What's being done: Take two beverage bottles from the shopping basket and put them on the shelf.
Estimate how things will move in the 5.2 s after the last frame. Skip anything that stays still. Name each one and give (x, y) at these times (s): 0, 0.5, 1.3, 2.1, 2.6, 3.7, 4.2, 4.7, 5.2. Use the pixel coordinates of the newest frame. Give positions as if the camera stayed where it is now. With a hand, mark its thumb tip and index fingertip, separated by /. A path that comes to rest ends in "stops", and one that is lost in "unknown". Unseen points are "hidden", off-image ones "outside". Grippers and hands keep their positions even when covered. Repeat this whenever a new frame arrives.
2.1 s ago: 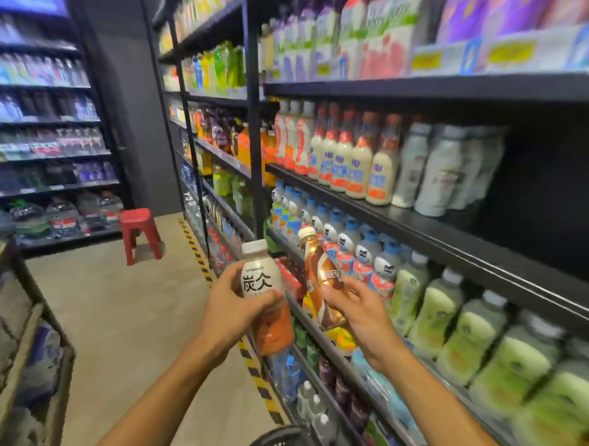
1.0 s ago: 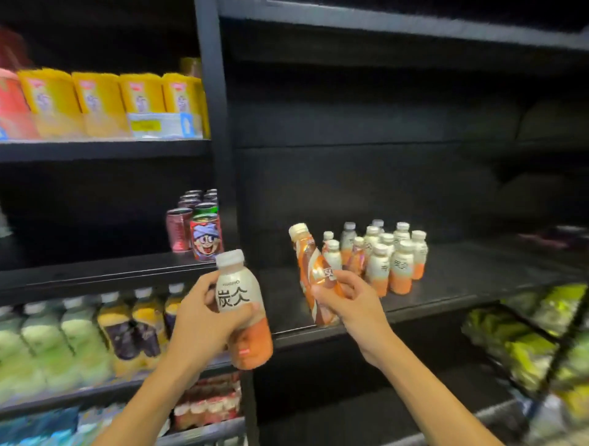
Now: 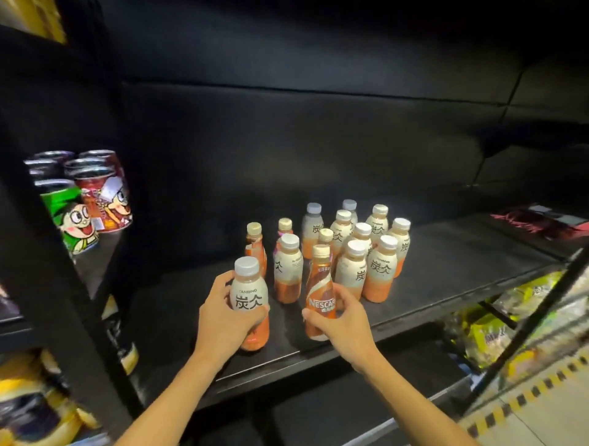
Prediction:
white and orange Tanbing bottle: (249, 305) (255, 296) (258, 286) stops
brown Nescafe bottle: (320, 293) (306, 288) (302, 283) stops
left hand: (266, 310)/(241, 271) (271, 306)/(249, 269) (271, 276)/(230, 241) outside unknown
right hand: (305, 314)/(319, 289) (297, 311)/(307, 284) (303, 273)/(315, 252) (126, 443)/(146, 343) unknown

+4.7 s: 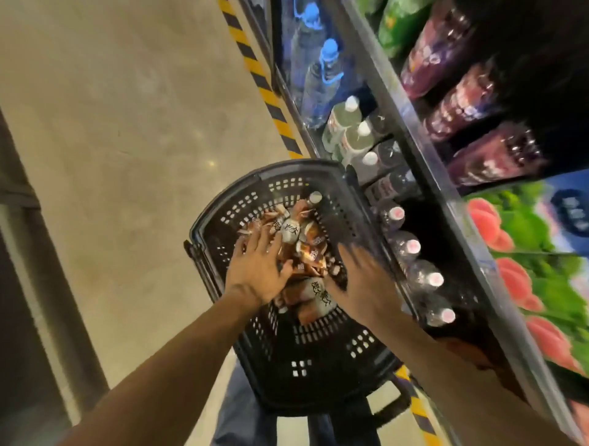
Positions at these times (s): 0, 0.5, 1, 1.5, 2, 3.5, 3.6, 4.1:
white and orange Tanbing bottle: (289, 234) (289, 234) (288, 235) (282, 244) (270, 263) hidden hidden hidden
brown Nescafe bottle: (309, 255) (309, 255) (309, 255) (309, 255) (321, 242) hidden hidden hidden
left hand: (291, 257)/(278, 225) (293, 252)/(281, 232) (296, 251)/(279, 235) (288, 258)/(273, 244) (283, 277)/(271, 277) unknown
right hand: (324, 275)/(342, 242) (306, 270)/(316, 245) (314, 271)/(322, 251) (305, 261)/(318, 250) (322, 248)/(334, 235) unknown

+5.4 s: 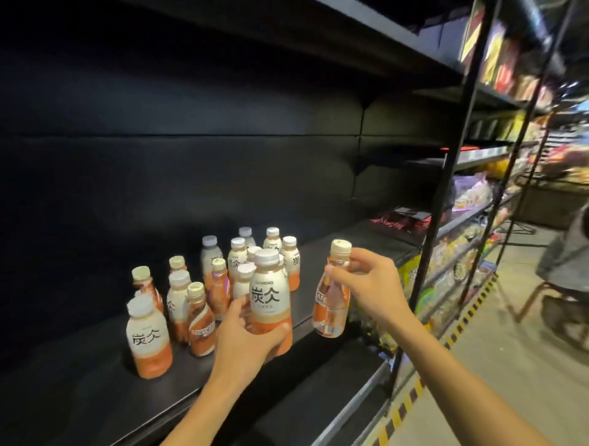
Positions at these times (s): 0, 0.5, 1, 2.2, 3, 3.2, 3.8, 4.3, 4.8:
white and orange Tanbing bottle: (270, 302) (300, 278) (309, 275) (327, 266) hidden hidden hidden hidden hidden
brown Nescafe bottle: (332, 290) (341, 258) (340, 258) (346, 264) hidden hidden hidden hidden hidden
left hand: (289, 332)/(258, 293) (317, 297)/(291, 275) (322, 292)/(305, 276) (314, 243)/(300, 258) unknown
right hand: (331, 270)/(332, 260) (333, 249)/(335, 241) (326, 258)/(328, 245) (327, 239)/(319, 232) outside unknown

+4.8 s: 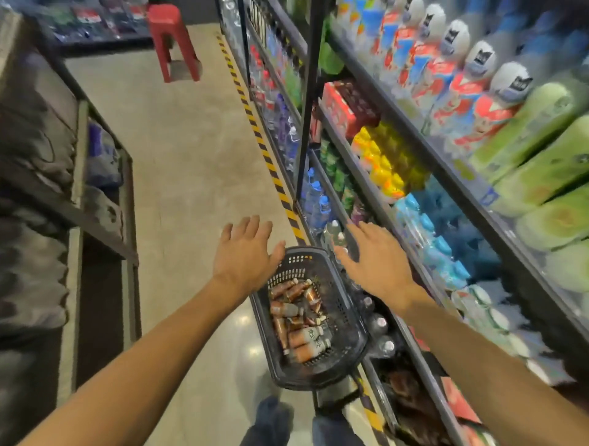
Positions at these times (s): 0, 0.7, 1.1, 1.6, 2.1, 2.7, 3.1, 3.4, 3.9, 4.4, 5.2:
white and orange Tanbing bottle: (285, 309) (285, 309) (285, 309) (284, 310) (294, 312) (295, 291) (286, 246) (283, 172) outside hidden hidden
white and orange Tanbing bottle: (305, 336) (305, 336) (305, 336) (304, 336) (304, 332) (313, 297) (313, 248) (333, 174) outside hidden hidden
left hand: (282, 240)/(268, 220) (300, 309)/(292, 297) (300, 317)/(297, 302) (291, 316)/(296, 302) (292, 318)/(297, 305) (300, 294)/(296, 281) (291, 250)/(283, 232) (293, 174)/(281, 151) outside unknown
right hand: (336, 245)/(353, 225) (318, 313)/(326, 297) (310, 332)/(320, 318) (304, 330)/(316, 328) (304, 331)/(316, 323) (311, 298)/(322, 286) (311, 251)/(316, 232) (323, 174)/(338, 150) outside unknown

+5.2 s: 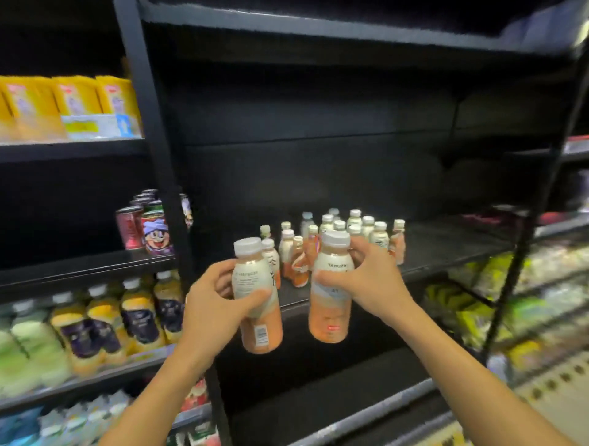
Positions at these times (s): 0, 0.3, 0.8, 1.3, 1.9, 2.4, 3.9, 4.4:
white and orange Tanbing bottle: (256, 295) (349, 278) (381, 240) (418, 234) (437, 230) (425, 227) (458, 221) hidden
white and orange Tanbing bottle: (331, 287) (421, 276) (434, 235) (454, 225) (464, 223) (448, 222) (477, 219) hidden
left hand: (267, 297)/(246, 263) (356, 282)/(336, 250) (389, 244)/(374, 219) (426, 237)/(410, 220) (439, 234)/(422, 221) (429, 235)/(414, 220) (344, 226)/(320, 236) (163, 394)/(106, 424)
right hand: (317, 278)/(325, 250) (406, 270)/(414, 243) (425, 232)/(437, 213) (444, 224)/(451, 211) (448, 227)/(452, 215) (433, 230)/(438, 218) (365, 220)/(354, 215) (212, 322)/(190, 307)

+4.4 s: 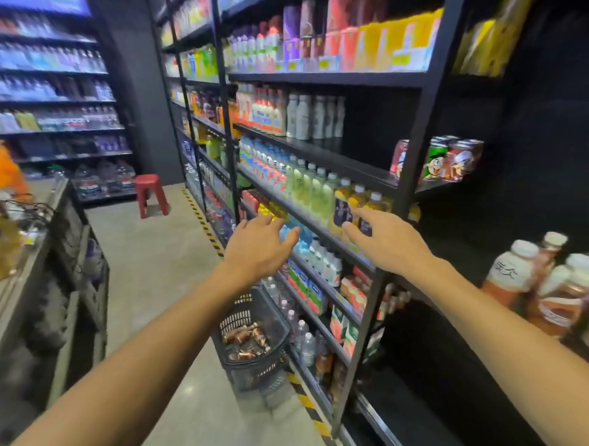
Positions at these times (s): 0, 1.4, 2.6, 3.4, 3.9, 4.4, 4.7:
brown Nescafe bottle: hidden (248, 351) (248, 351) (240, 356) (240, 337) (227, 286) (216, 239)
brown Nescafe bottle: hidden (256, 335) (256, 335) (254, 338) (251, 324) (245, 283) (238, 244)
left hand: (297, 228)/(282, 223) (212, 228)/(207, 229) (238, 329)/(233, 325) (246, 355)/(246, 349) (236, 341)/(237, 331) (227, 297)/(226, 288) (223, 249)/(216, 242)
right hand: (345, 221)/(353, 211) (238, 227)/(244, 221) (248, 323)/(251, 313) (257, 344)/(254, 332) (247, 327)/(254, 313) (242, 284)/(244, 274) (236, 245)/(239, 237)

